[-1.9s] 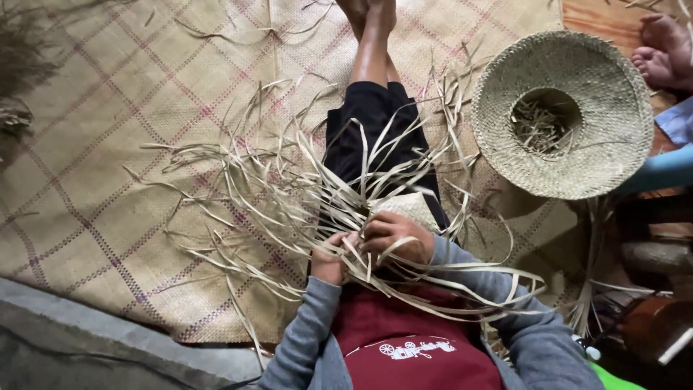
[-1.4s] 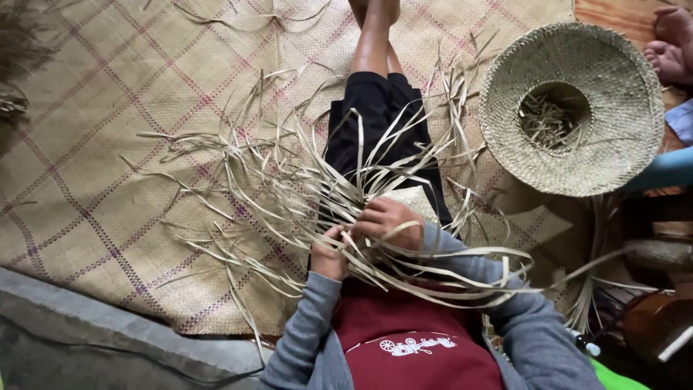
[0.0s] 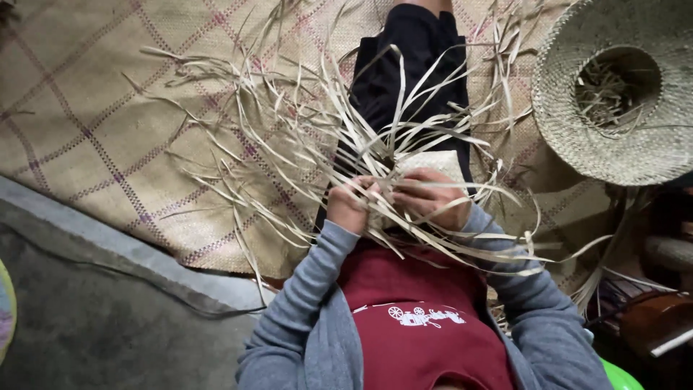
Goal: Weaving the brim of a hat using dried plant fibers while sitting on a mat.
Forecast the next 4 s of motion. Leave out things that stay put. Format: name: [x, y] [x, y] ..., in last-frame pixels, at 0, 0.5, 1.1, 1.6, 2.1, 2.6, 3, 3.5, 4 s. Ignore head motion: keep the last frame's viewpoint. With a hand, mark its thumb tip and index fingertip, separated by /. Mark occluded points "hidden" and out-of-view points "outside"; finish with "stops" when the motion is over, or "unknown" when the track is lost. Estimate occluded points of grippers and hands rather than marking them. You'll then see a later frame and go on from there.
left hand: [380, 188]/[377, 185] [381, 199]/[382, 191] [385, 199]/[382, 193] [387, 205]/[386, 195] [389, 200]/[383, 195] [380, 197]/[379, 186] [378, 201]/[378, 191] [366, 190]/[364, 186] [375, 177]/[372, 180]
right hand: [395, 200]/[393, 195] [381, 188]/[382, 178] [402, 201]/[399, 196] [404, 202]/[397, 198] [381, 184]/[387, 172] [401, 201]/[396, 194] [405, 198]/[399, 192] [386, 172]/[401, 171] [390, 204]/[395, 169]

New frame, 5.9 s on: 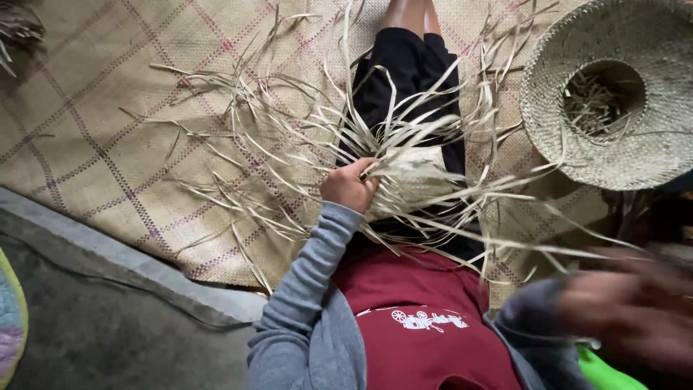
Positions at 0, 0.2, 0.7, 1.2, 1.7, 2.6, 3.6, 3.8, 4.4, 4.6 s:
left hand: [379, 169]/[373, 161] [377, 178]/[378, 167] [378, 175]/[375, 163] [302, 96]/[304, 106] [377, 167]/[368, 146] outside [346, 176]/[351, 191] [353, 173]/[355, 189] [348, 199]/[343, 194] [345, 190]/[341, 201]
right hand: [633, 292]/[643, 294] [376, 253]/[387, 198] [374, 235]/[392, 177] [376, 222]/[391, 179] [375, 227]/[386, 177] [388, 211]/[395, 176] [402, 218]/[394, 180] [438, 230]/[421, 193] [363, 250]/[389, 165] [396, 227]/[387, 178]

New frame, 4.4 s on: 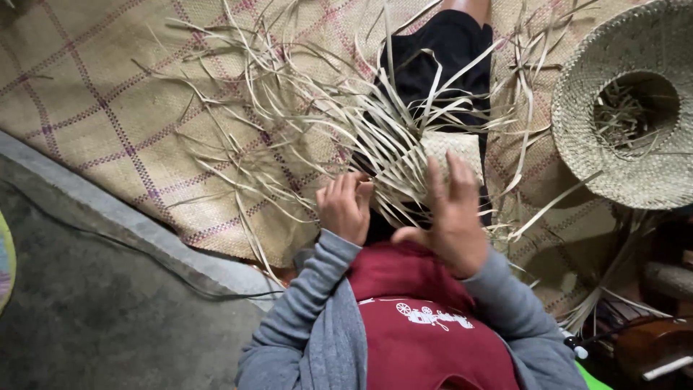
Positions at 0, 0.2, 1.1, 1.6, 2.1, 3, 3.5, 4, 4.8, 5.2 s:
partly woven straw hat with loose fiber strands: [429, 163] [427, 161] [430, 171] [432, 165] [416, 171] [422, 175] [429, 168] [438, 158] [426, 160] [428, 165]
left hand: [372, 185]/[364, 179] [368, 175]/[361, 185] [370, 164]/[367, 175] [384, 179]/[378, 184] [360, 189]/[353, 185] [341, 120]/[336, 122] [368, 151]/[357, 160] [424, 174]/[409, 171] [399, 177]/[385, 179] [402, 168]/[386, 176]
right hand: [385, 239]/[428, 155] [414, 220]/[416, 168] [451, 202]/[445, 179] [371, 232]/[422, 147] [374, 231]/[399, 167] [403, 201]/[406, 178] [406, 197]/[408, 175] [407, 197]/[413, 180] [367, 202]/[358, 198] [317, 285]/[295, 272]

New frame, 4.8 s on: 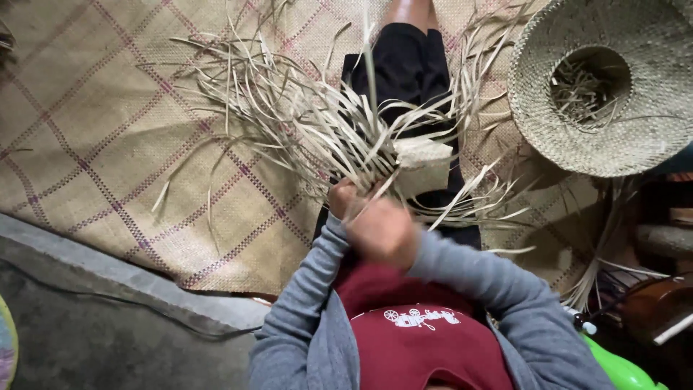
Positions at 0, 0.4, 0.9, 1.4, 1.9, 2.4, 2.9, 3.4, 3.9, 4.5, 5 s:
partly woven straw hat with loose fiber strands: [405, 169] [409, 172] [401, 168] [412, 164] [408, 165] [405, 164] [406, 164] [407, 164] [405, 161] [405, 155] [410, 158]
left hand: [383, 188]/[370, 191] [384, 179]/[371, 189] [387, 199]/[369, 175] [238, 232]/[243, 231] [343, 186]/[342, 182] [357, 181]/[353, 179] [357, 185]/[355, 185] [345, 187]/[354, 181] [354, 180]/[358, 182] [362, 184]/[358, 182] [367, 185]/[367, 187]
right hand: [352, 221]/[342, 219] [315, 311]/[291, 301] [372, 211]/[385, 164] [377, 202]/[375, 168] [378, 202]/[370, 172] [377, 201]/[367, 176] [420, 173]/[421, 147] [415, 178]/[409, 154] [415, 178]/[407, 154] [414, 177]/[405, 153] [399, 174]/[387, 160]

